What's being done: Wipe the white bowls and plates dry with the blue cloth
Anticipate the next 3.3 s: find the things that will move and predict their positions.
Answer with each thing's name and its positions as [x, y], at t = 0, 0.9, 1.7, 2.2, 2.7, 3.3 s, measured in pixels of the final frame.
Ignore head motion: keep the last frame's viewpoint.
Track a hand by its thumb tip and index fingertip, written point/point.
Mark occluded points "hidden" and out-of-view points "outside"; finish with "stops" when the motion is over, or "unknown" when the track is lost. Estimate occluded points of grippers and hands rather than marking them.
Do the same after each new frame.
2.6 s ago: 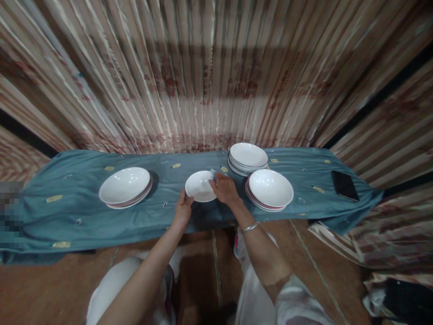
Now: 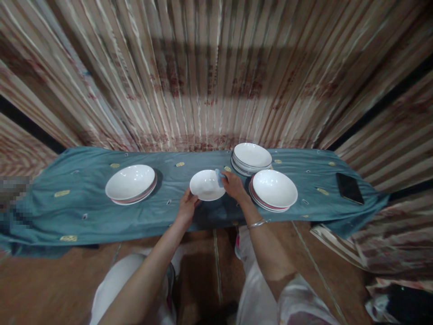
light blue cloth: [219, 178] [229, 207] [317, 211] [313, 212] [311, 214] [319, 214]
white bowl: [207, 185] [204, 183] [284, 181] [280, 186] stops
left hand: [199, 195]/[197, 185] [192, 193]/[189, 180] [262, 186]/[262, 171] [257, 187]/[259, 179] [256, 188]/[255, 178] [256, 187]/[259, 180]
right hand: [223, 179]/[220, 174] [226, 187]/[233, 197] [309, 187]/[313, 200] [303, 190]/[310, 201] [300, 192]/[307, 204] [303, 192]/[317, 204]

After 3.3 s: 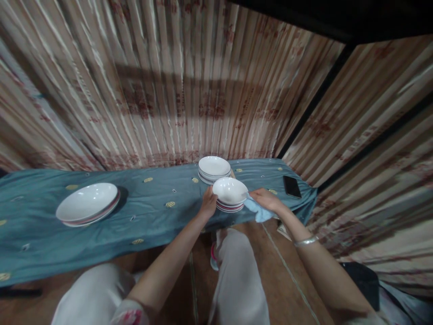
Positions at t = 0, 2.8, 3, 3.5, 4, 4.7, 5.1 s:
light blue cloth: [258, 209] [116, 221] [128, 221] [166, 226] [182, 213] [160, 202] [157, 201]
white bowl: [87, 201] [78, 200] [93, 193] [143, 195] [160, 201] [161, 199] [164, 199]
left hand: [216, 194]/[219, 188] [78, 213]/[50, 204] [92, 209]/[63, 198] [138, 208]/[125, 196] [150, 209]/[144, 198] [151, 204]/[151, 197] [151, 200]/[153, 195]
right hand: [247, 194]/[257, 202] [108, 208]/[111, 194] [120, 207]/[126, 192] [164, 210]/[166, 198] [185, 201]/[185, 198] [164, 200]/[159, 198] [154, 208]/[149, 208]

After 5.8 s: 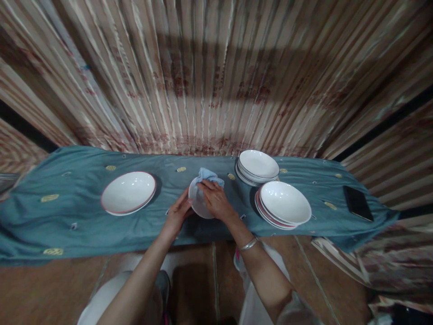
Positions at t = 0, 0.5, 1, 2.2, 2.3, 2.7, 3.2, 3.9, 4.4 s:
light blue cloth: [209, 178] [215, 191] [205, 207] [215, 188] [216, 189] [206, 203] [203, 192] [214, 192] [204, 204]
right hand: [204, 194]/[195, 185] [213, 204]/[206, 202] [200, 209]/[194, 207] [215, 197]/[207, 188] [215, 200]/[207, 194] [207, 208]/[198, 206] [200, 201]/[194, 191] [212, 205]/[204, 201] [205, 210]/[196, 209]

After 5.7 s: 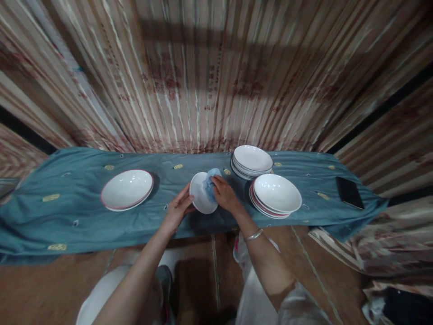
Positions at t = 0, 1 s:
light blue cloth: [212, 181] [210, 213]
right hand: [214, 187]/[208, 178] [211, 213]/[206, 215]

